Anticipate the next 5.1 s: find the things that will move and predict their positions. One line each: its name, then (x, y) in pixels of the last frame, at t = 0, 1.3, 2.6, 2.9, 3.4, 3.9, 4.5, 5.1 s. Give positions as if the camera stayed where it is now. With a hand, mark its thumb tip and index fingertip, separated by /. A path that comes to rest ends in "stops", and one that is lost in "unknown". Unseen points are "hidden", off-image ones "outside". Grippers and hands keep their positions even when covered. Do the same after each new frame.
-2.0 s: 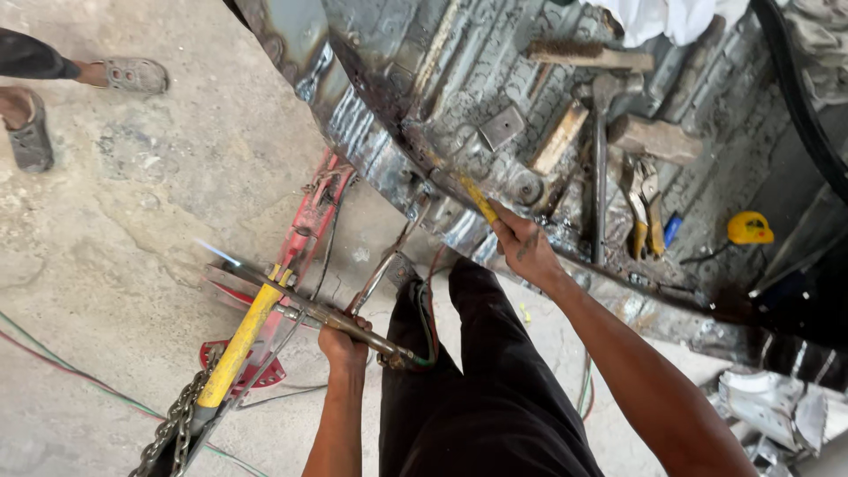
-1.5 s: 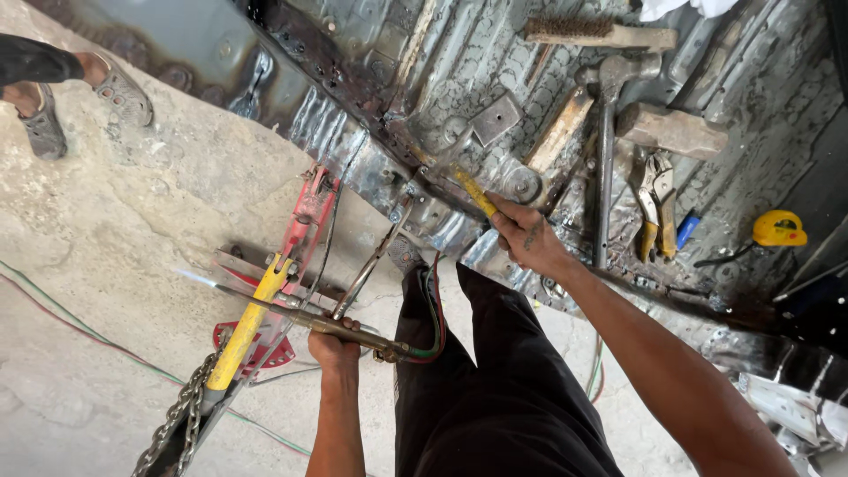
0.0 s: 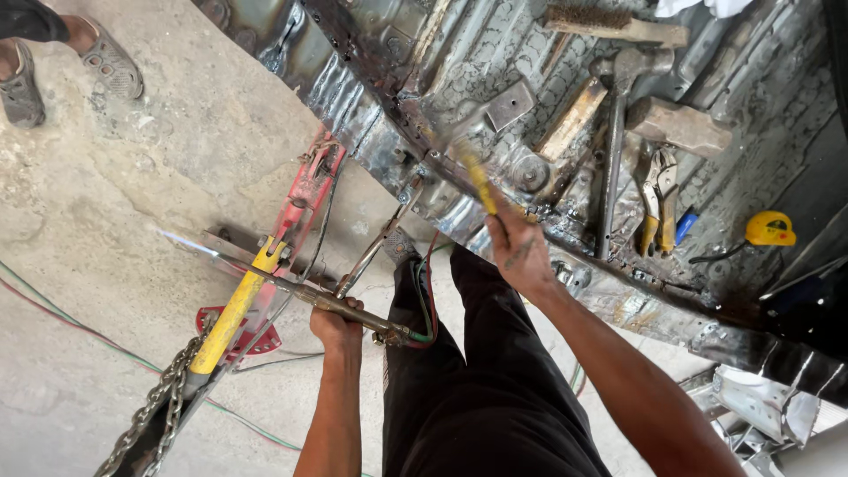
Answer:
yellow-handled hammer: (481, 186) (468, 183) (484, 181) (496, 146) (465, 174) (476, 160) (492, 178) (473, 182)
right hand: (487, 215)/(495, 177) (481, 218)/(483, 177) (493, 187)/(491, 163) (499, 176)/(495, 149) (501, 202)/(482, 158) (493, 195)/(480, 154) (497, 215)/(497, 178) (484, 218)/(478, 180)

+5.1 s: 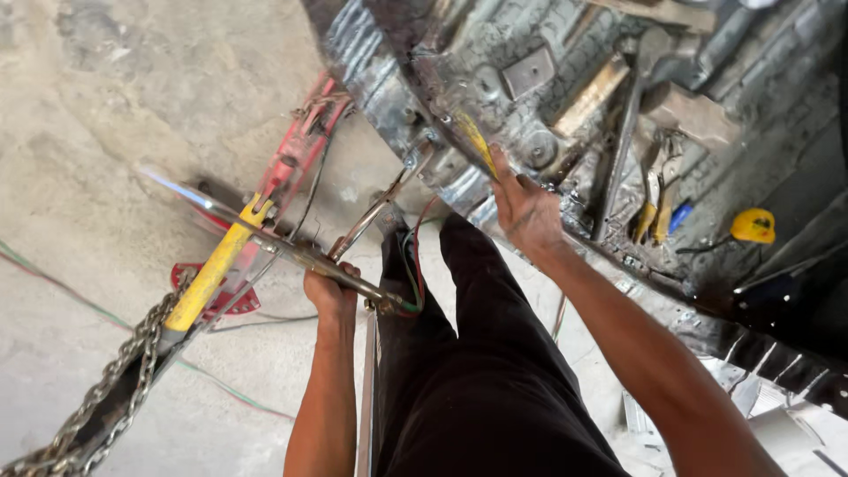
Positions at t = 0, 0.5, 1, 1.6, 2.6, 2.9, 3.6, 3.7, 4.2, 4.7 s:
yellow-handled hammer: (482, 151) (480, 162) (503, 164) (479, 157) (516, 132) stops
brass gas welding torch: (313, 260) (311, 256) (312, 259) (307, 259) (300, 271) (307, 269) (414, 248) (429, 255) (486, 240) (485, 251)
left hand: (312, 252)/(323, 257) (310, 245)/(323, 252) (312, 248)/(324, 255) (313, 249)/(322, 251) (305, 262)/(316, 257) (301, 260)/(309, 253) (415, 249)/(420, 249) (433, 258)/(438, 258) (484, 242)/(492, 245) (388, 198)/(384, 197)
right hand: (489, 189)/(489, 149) (496, 208)/(500, 171) (503, 197)/(508, 163) (495, 186)/(502, 149) (502, 193)/(498, 165) (417, 331)/(405, 283) (424, 346)/(437, 304) (434, 356)/(449, 315) (464, 371)/(477, 321) (477, 360)/(504, 314)

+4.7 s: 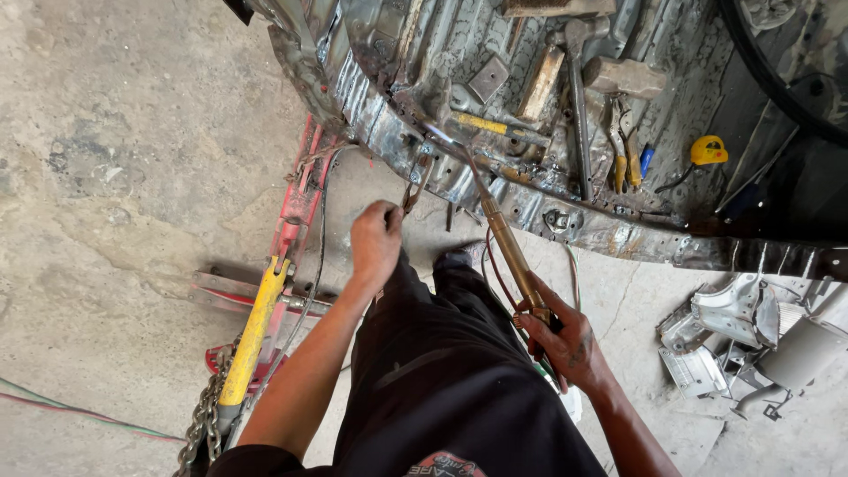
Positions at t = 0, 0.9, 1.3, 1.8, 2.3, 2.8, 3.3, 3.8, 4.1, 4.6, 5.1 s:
brass gas welding torch: (498, 225) (481, 224) stops
left hand: (401, 210)/(397, 211) (396, 193)/(391, 197) (400, 193)/(393, 197) (401, 193)/(393, 198) (401, 192)/(394, 196) (402, 192)/(395, 194) (406, 187)/(398, 189) (408, 188)/(401, 186) stops
right hand: (522, 316)/(531, 274) (509, 300)/(514, 264) stops

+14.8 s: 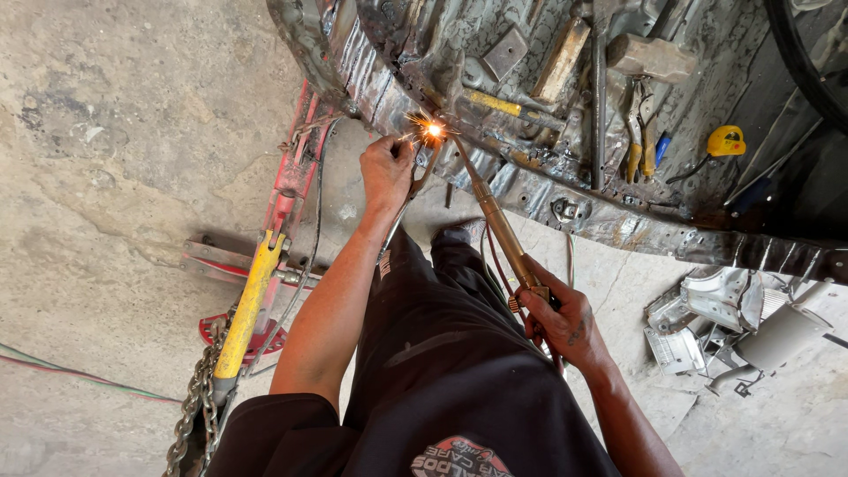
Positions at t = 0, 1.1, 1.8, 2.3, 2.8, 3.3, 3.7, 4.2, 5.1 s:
brass gas welding torch: (494, 217) (493, 216) (493, 217) (492, 217) (492, 218) (492, 218) (493, 218) (492, 217) (478, 247)
left hand: (408, 139)/(405, 148) (412, 134)/(406, 145) (414, 131)/(408, 140) (419, 135)/(412, 143) (418, 140)/(412, 146) (417, 141)/(411, 146) (417, 140)/(412, 146) (418, 138)/(411, 145) (448, 255)/(459, 244)
right hand: (524, 293)/(526, 260) (522, 293)/(524, 260) (521, 292)/(522, 259) (521, 292)/(522, 259) (522, 294)/(524, 261) (521, 294)/(524, 261) (522, 293)/(524, 260) (521, 293)/(524, 259) (527, 334)/(524, 287)

